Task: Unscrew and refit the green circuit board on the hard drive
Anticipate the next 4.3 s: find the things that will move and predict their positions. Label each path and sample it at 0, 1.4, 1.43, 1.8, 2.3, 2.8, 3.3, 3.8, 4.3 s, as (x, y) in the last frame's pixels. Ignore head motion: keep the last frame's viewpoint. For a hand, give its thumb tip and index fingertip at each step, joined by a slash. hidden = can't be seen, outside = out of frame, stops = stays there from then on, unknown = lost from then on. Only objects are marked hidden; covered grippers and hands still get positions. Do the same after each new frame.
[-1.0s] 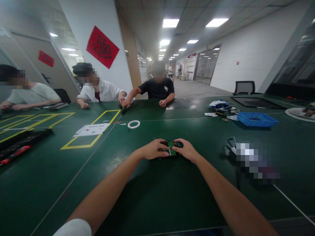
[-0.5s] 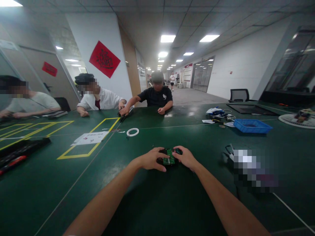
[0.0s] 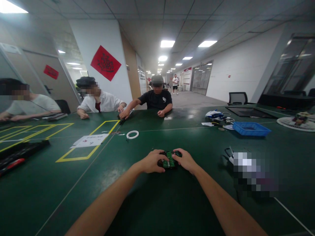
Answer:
left hand: (164, 172)/(169, 160) (152, 148)/(152, 147) (152, 148)/(153, 148) (152, 145)/(153, 146) (151, 145)/(151, 144) (165, 146)/(164, 145) (171, 149)/(171, 149) (192, 169)/(195, 165) (216, 205)/(211, 190)
right hand: (173, 155)/(173, 151) (173, 157)/(174, 151) (173, 157)/(174, 151) (173, 157)/(174, 151) (172, 158)/(173, 152) (175, 149)/(176, 150) (172, 151)/(171, 151) (177, 151)/(176, 150) (177, 152)/(174, 152)

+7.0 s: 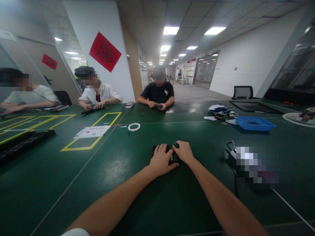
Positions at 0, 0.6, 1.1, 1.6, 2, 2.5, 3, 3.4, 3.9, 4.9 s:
screwdriver with dark green handle: (176, 146) (176, 146) (176, 146) (176, 147) (177, 147) (184, 140) (182, 136) stops
right hand: (174, 145)/(176, 147) (174, 146)/(175, 147) (174, 146)/(176, 148) (174, 146)/(176, 149) (174, 146)/(175, 148) (181, 139)/(182, 135) (181, 137)/(182, 130) stops

